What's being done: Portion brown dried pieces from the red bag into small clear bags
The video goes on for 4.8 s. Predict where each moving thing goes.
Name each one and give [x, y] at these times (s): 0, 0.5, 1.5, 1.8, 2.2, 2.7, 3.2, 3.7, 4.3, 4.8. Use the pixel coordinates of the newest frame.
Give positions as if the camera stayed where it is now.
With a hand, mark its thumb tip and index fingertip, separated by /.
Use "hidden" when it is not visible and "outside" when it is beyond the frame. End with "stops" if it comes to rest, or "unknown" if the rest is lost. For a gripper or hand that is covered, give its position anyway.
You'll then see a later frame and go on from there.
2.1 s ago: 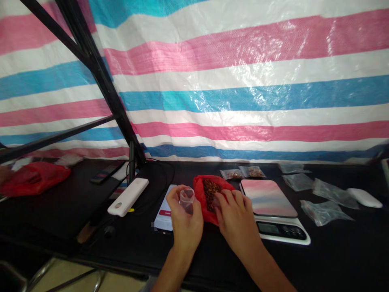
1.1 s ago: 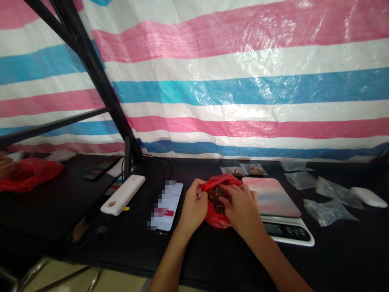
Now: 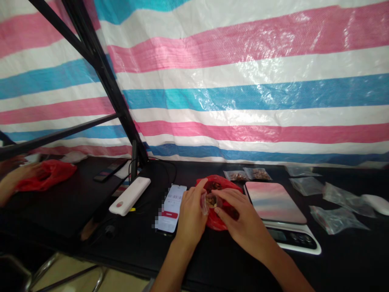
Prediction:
small clear zip bag: [205, 204] [209, 205] [205, 208] [203, 211] [203, 211] [199, 203] [198, 201] [202, 204] [204, 208] [204, 221]
small clear scoop cup: [213, 200] [216, 195] [212, 201] [217, 197] [228, 201] [225, 202] [225, 200] [220, 195] [209, 201] [229, 210]
left hand: [202, 200]/[206, 181] [217, 204]/[211, 179] [212, 208]/[211, 198] [208, 206]/[202, 199] [204, 214]/[201, 200] [206, 211]/[204, 197] [207, 212]/[205, 196] [212, 202]/[207, 197] [211, 208]/[209, 200] [206, 222]/[204, 212]
right hand: [217, 207]/[209, 193] [218, 200]/[215, 190] [220, 206]/[210, 199] [221, 200]/[213, 193] [238, 209]/[223, 200] [232, 208]/[221, 195] [229, 207]/[219, 194] [227, 201]/[216, 188] [225, 211]/[204, 196] [242, 221]/[222, 205]

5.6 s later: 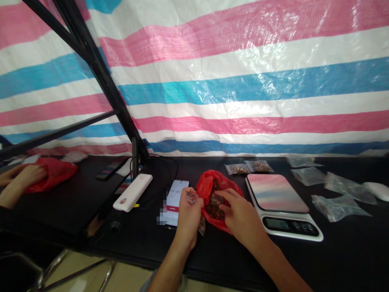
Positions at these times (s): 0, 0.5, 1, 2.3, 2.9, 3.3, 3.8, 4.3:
small clear zip bag: [195, 206] [193, 200] [205, 201] [195, 208] [209, 217] [205, 204] stops
small clear scoop cup: [218, 199] [221, 191] [209, 196] [229, 179] [236, 177] [231, 193] [232, 201] [228, 192]
red plastic bag of brown dried pieces: [217, 199] [216, 198] [220, 199] [220, 199] [220, 199] [222, 194] [227, 194] [226, 192]
left hand: [203, 198]/[194, 194] [204, 198]/[196, 193] [211, 198]/[208, 193] [201, 199]/[196, 201] [217, 208]/[212, 211] [210, 203]/[205, 197] [213, 202]/[204, 198] [214, 196]/[209, 195]
right hand: [225, 205]/[213, 194] [227, 197]/[219, 185] [227, 206]/[204, 190] [237, 185]/[228, 172] [244, 186]/[237, 172] [237, 197]/[227, 189] [242, 203]/[228, 195] [234, 197]/[224, 187]

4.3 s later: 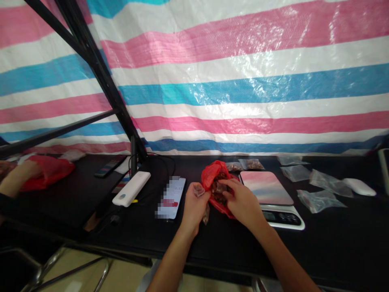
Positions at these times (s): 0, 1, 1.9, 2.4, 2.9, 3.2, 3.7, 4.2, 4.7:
small clear zip bag: [201, 200] [207, 197] [198, 193] [204, 191] [214, 194] [214, 195] [218, 196] [261, 176] [264, 185]
small clear scoop cup: [221, 188] [210, 191] [221, 192] hidden hidden hidden hidden [218, 191] [218, 191]
left hand: [208, 192]/[204, 191] [212, 194]/[205, 186] [203, 190]/[194, 182] [209, 193]/[199, 176] [219, 198]/[208, 176] [222, 202]/[218, 184] [212, 190]/[217, 189] [224, 209]/[229, 199] [216, 201]/[215, 207]
right hand: [227, 192]/[218, 183] [224, 195]/[204, 188] [218, 191]/[210, 182] [219, 195]/[215, 194] [229, 185]/[225, 179] [225, 187]/[221, 181] [230, 186]/[230, 178] [274, 176]/[274, 174] [260, 186]/[259, 182]

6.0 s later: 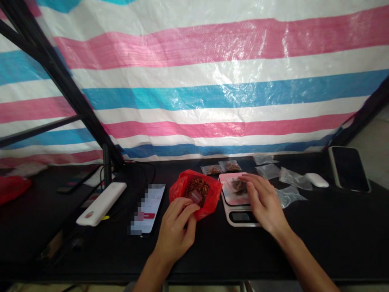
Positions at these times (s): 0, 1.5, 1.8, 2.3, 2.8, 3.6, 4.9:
small clear zip bag: [238, 186] [202, 182] [199, 185] [202, 185] [235, 181] [242, 187] [239, 182]
left hand: [190, 212]/[200, 210] [178, 203]/[186, 201] [175, 203]/[182, 203] [172, 205]/[181, 206] [181, 208]/[189, 211] [209, 225]/[219, 227] [227, 258]/[226, 265]
right hand: [246, 184]/[238, 178] [198, 185]/[192, 182] [196, 184]/[191, 180] [200, 184]/[195, 180] [237, 177]/[234, 172] [270, 170]/[262, 168] [240, 182]/[241, 168]

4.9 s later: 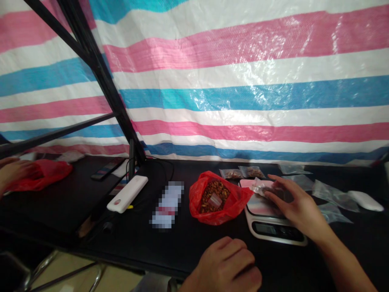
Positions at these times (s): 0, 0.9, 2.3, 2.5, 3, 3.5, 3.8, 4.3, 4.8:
small clear zip bag: [264, 190] [219, 186] [227, 187] [249, 178] [271, 191] [272, 190] [272, 190] [273, 191] [232, 199]
left hand: [253, 271]/[252, 278] [230, 264]/[229, 272] [233, 258]/[233, 268] [232, 255]/[237, 264] [232, 247]/[241, 257] [231, 240]/[240, 251] [231, 240]/[241, 250] [231, 238]/[241, 247] [231, 209]/[233, 194]
right hand: [266, 190]/[267, 176] [227, 183]/[209, 173] [227, 181]/[223, 178] [252, 177]/[252, 170] [280, 179]/[275, 174] [295, 179]/[285, 176] [299, 181]/[288, 178] [271, 187]/[270, 177] [247, 205]/[243, 205]

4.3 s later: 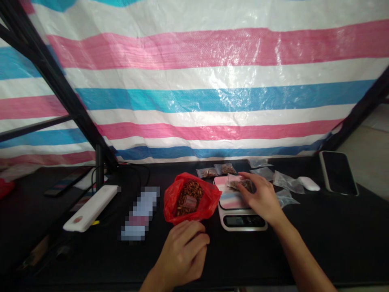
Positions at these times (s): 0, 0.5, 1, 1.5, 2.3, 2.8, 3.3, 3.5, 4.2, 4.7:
small clear zip bag: [241, 186] [199, 199] [189, 209] [184, 214] [186, 215] [183, 225] [167, 225] [173, 201] [210, 170] [210, 171]
left hand: [200, 237]/[210, 244] [200, 209]/[203, 194] [182, 204]/[193, 195] [183, 203]/[195, 202] [185, 207]/[190, 208] [179, 214]/[185, 218] [168, 208]/[172, 208] [173, 211]/[174, 199] [182, 217]/[191, 214] [178, 219]/[187, 218]
right hand: [239, 182]/[239, 173] [213, 203]/[209, 204] [200, 197]/[199, 198] [193, 200]/[192, 203] [189, 207]/[189, 206] [187, 207]/[186, 212] [193, 204]/[191, 197] [208, 185]/[209, 187] [228, 166]/[225, 168] [259, 168]/[258, 161]

